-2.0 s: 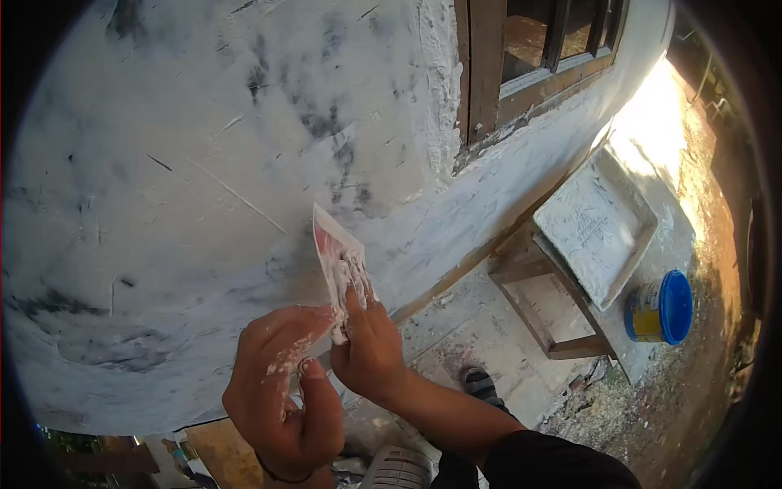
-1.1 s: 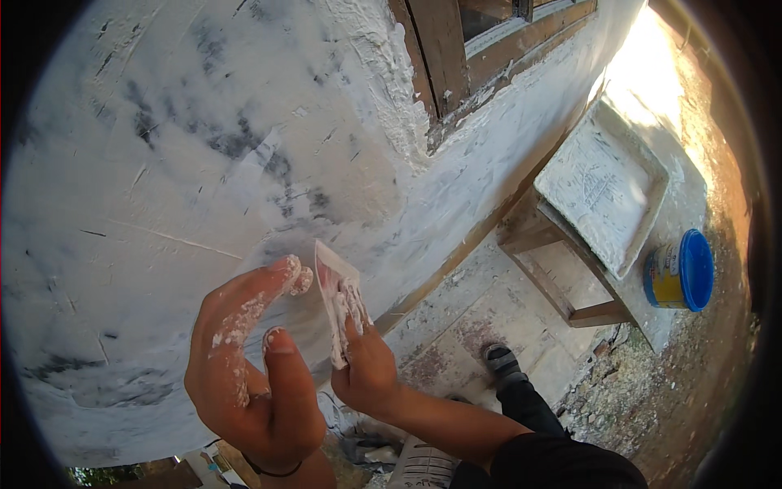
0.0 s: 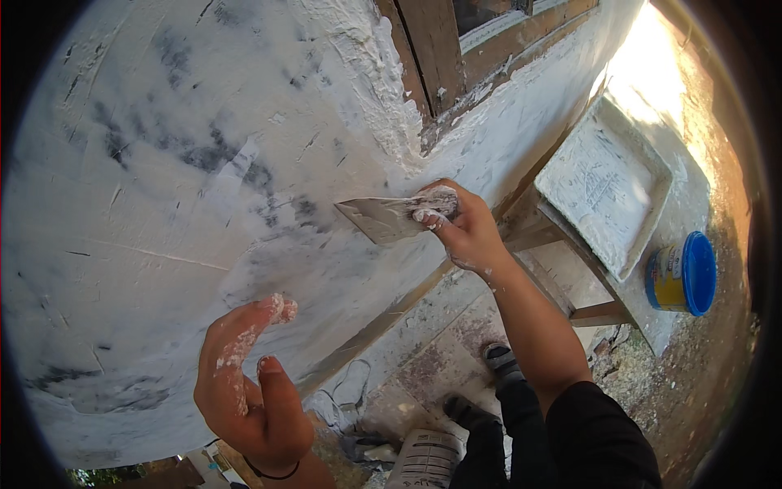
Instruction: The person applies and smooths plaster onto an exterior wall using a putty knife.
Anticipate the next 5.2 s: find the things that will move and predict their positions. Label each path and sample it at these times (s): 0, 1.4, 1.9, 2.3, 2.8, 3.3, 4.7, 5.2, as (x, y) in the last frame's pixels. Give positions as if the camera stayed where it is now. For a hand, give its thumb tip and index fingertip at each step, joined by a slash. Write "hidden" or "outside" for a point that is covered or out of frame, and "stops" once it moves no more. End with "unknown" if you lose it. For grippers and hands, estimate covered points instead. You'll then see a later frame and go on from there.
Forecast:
plaster-covered red putty knife: (397, 216) (299, 304) (525, 313) (632, 235) (609, 224) (594, 232) (480, 275) (331, 174)
left hand: (266, 358)/(265, 308) (265, 418)/(252, 372) (380, 370)/(392, 337) (514, 281)/(525, 262) (553, 255)/(561, 243) (549, 248)/(558, 235) (359, 378)/(365, 351) (264, 427)/(259, 406)
right hand: (419, 217)/(411, 197) (301, 355)/(297, 327) (537, 318)/(533, 320) (641, 238)/(639, 232) (620, 227)/(618, 224) (609, 239)/(604, 233) (522, 279)/(508, 262) (341, 257)/(341, 168)

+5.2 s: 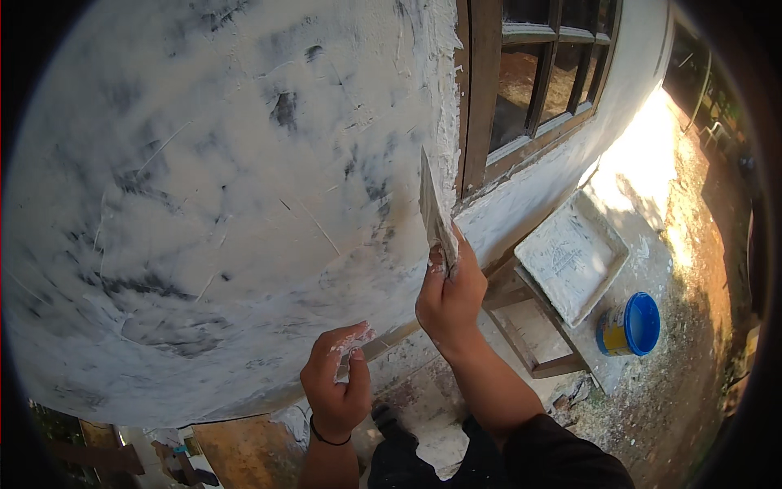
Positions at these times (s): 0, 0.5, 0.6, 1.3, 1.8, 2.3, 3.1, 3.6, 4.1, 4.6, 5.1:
plaster-covered red putty knife: (436, 220) (343, 237) (349, 262) (326, 267) (382, 218) (400, 275) (411, 347) (585, 315) (579, 292) (563, 290) (560, 291)
left hand: (354, 351)/(361, 332) (318, 384)/(325, 362) (314, 383)/(322, 361) (279, 392)/(272, 368) (270, 364)/(261, 334) (304, 280)/(312, 244) (371, 306)/(382, 281) (517, 293)/(527, 281) (544, 304)/(551, 290) unknown
right hand: (429, 257)/(443, 219) (320, 296)/(337, 260) (339, 306)/(353, 270) (310, 318)/(319, 287) (348, 269)/(368, 235) (372, 305)/(397, 276) (417, 364)/(414, 350) (592, 320)/(591, 313) (587, 295)/(586, 292) (570, 290)/(568, 287) (570, 293)/(568, 292)

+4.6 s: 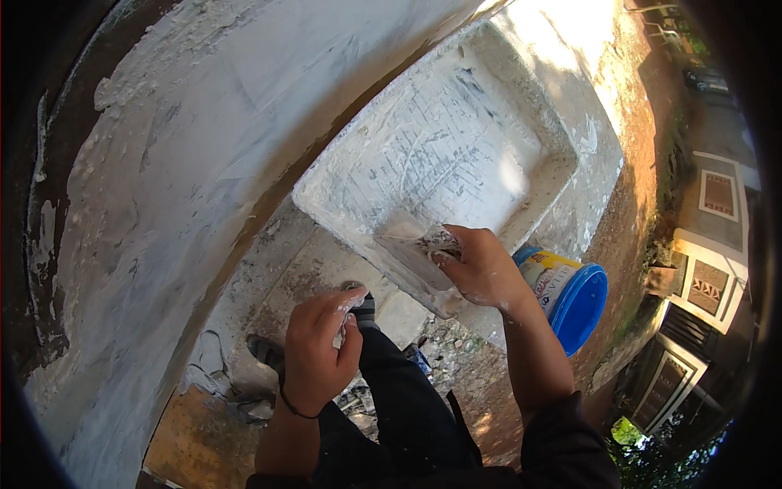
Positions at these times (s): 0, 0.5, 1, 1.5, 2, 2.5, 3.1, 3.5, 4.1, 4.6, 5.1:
plaster-covered red putty knife: (422, 253) (411, 261) (435, 250) (414, 270) (417, 270) (422, 267) (428, 259) (442, 254) (281, 397) (238, 469) outside
right hand: (435, 258)/(433, 239) (434, 272)/(431, 261) (456, 250)/(451, 240) (433, 289)/(429, 274) (436, 283)/(435, 270) (440, 277)/(440, 264) (445, 263)/(445, 254) (465, 256)/(449, 235) (310, 404)/(290, 384) (254, 480)/(242, 464) unknown

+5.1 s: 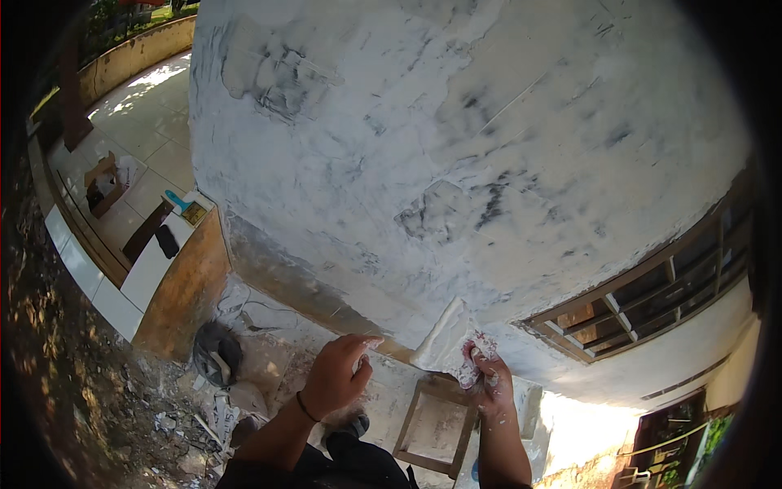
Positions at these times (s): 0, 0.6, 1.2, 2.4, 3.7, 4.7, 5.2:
plaster-covered red putty knife: (452, 344) (526, 289) (553, 167) outside hidden hidden hidden
left hand: (361, 358)/(375, 340) (430, 335)/(445, 310) (367, 226)/(383, 184) outside unknown
right hand: (475, 356)/(470, 338) (551, 297)/(544, 276) (589, 181)/(575, 159) outside unknown

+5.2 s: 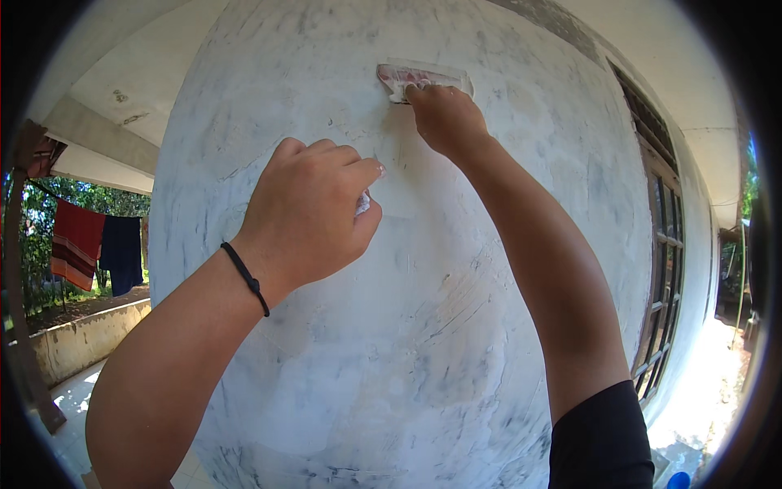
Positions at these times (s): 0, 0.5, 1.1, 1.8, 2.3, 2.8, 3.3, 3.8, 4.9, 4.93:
plaster-covered red putty knife: (418, 81) (436, 61) (428, 88) (421, 122) (451, 161) (421, 70) (397, 121) (407, 169) (528, 90) (523, 87)
left hand: (351, 195)/(369, 180) (363, 177)/(373, 161) (348, 176)/(367, 161) (335, 169)/(357, 155) (360, 180)/(381, 168) (361, 181)/(379, 169) (352, 156)/(363, 143) (319, 155)/(337, 139) (315, 170)/(332, 156) (304, 172)/(320, 158)
right hand: (427, 110)/(418, 104) (470, 86)/(453, 76) (469, 116)/(452, 104) (454, 144)/(441, 129) (469, 191)/(459, 177) (444, 95)/(436, 91) (441, 147)/(428, 141) (425, 200)/(412, 185) (536, 81)/(533, 80) (523, 74)/(519, 71)

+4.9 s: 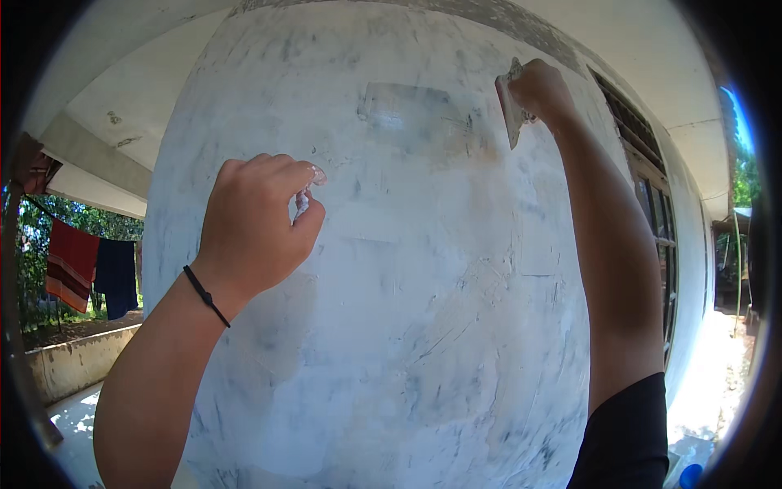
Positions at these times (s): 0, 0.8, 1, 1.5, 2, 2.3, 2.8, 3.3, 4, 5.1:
plaster-covered red putty knife: (513, 104) (400, 101) (477, 126) (496, 111) (336, 127) (468, 128) (526, 130) (286, 111) (559, 164) (443, 127)
left hand: (296, 200)/(312, 186) (270, 215)/(286, 198) (332, 217)/(346, 203) (319, 223)/(333, 208) (273, 244)/(290, 229) (356, 233)/(367, 221) (324, 236)/(340, 224) (228, 245)/(251, 204) (356, 214)/(384, 185) (278, 225)/(309, 181)
right hand: (513, 91)/(509, 89) (415, 86)/(425, 88) (498, 115)/(503, 116) (501, 104)/(499, 99) (336, 86)/(338, 88) (490, 118)/(495, 124) (522, 102)/(524, 99) (296, 147)/(297, 147) (571, 153)/(576, 157) (466, 121)/(472, 126)

